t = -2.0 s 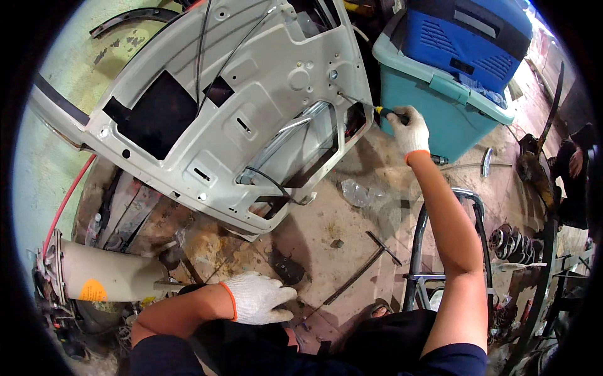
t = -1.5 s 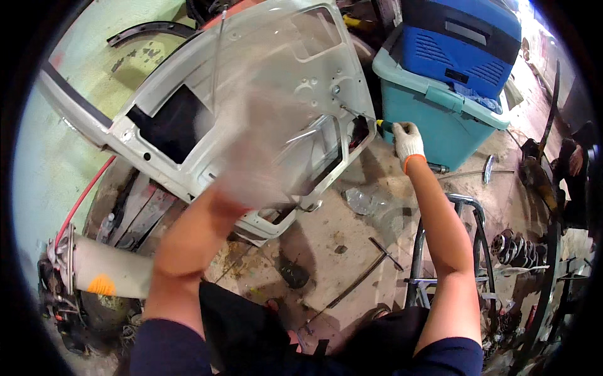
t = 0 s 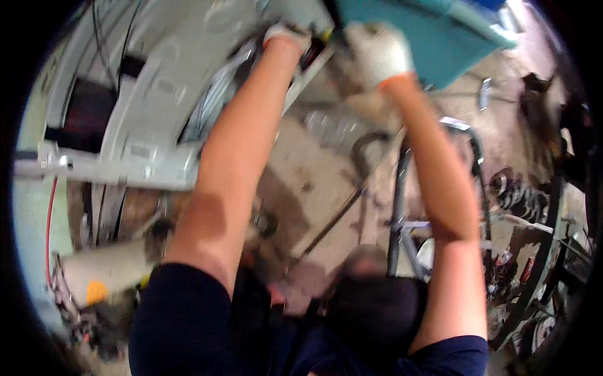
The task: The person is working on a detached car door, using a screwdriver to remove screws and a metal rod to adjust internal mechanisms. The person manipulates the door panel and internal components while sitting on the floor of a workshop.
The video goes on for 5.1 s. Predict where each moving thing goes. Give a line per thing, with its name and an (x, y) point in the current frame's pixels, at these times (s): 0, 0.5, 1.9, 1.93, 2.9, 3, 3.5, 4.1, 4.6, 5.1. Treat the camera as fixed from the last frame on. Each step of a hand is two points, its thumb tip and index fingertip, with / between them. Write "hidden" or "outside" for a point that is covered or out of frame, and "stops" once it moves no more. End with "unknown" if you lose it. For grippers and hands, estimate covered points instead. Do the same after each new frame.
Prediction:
screwdriver with yellow and dark green handle: (327, 36) (379, 19) outside outside outside outside outside outside outside outside
left hand: (291, 39)/(295, 38) (270, 228)/(264, 218) (258, 229)/(253, 217) (258, 230)/(253, 217) (257, 230)/(252, 217) (257, 230)/(251, 217) (256, 231)/(252, 217) (264, 235)/(260, 221) (266, 238)/(262, 224) (266, 242)/(262, 226)
right hand: (351, 39)/(360, 32) outside/(377, 6) outside outside outside outside outside outside/(353, 4) outside/(348, 4) outside

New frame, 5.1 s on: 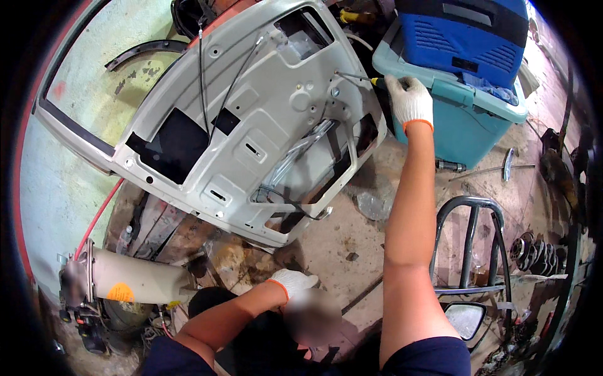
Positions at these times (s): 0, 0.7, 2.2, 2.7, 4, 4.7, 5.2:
left hand: (311, 295)/(309, 283) (314, 297)/(312, 284) (309, 299)/(311, 286) (309, 300)/(308, 288) (311, 299)/(309, 289) (315, 144)/(312, 130) (335, 80)/(331, 72)
right hand: (388, 77)/(401, 83) (386, 79)/(396, 77) (388, 72)/(403, 70) (390, 70)/(402, 74) (394, 73)/(411, 75) (394, 78)/(401, 77) (387, 76)/(396, 75)

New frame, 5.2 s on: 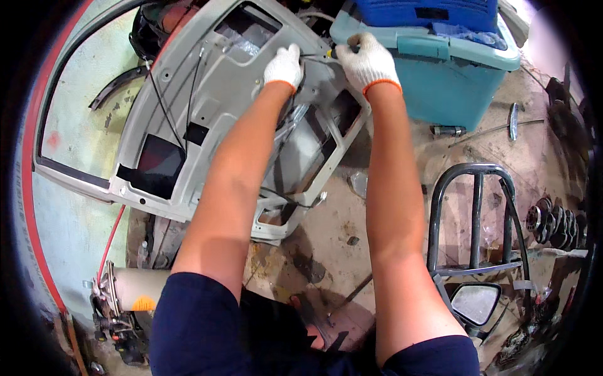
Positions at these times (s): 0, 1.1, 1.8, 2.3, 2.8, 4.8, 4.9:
screwdriver with yellow and dark green handle: (331, 55) hidden (308, 53) (286, 61) (287, 62) (283, 83) (274, 89)
left hand: (299, 63)/(293, 56) (314, 274)/(315, 266) (252, 252)/(253, 237) (264, 263)/(262, 247) (262, 264)/(262, 250) (280, 306)/(285, 289) (281, 306)/(286, 288)
right hand: (339, 47)/(353, 43) (314, 29)/(330, 24) (320, 34)/(326, 34) (293, 44)/(300, 39) (294, 45)/(302, 41) (293, 88)/(310, 76) (283, 94)/(298, 78)

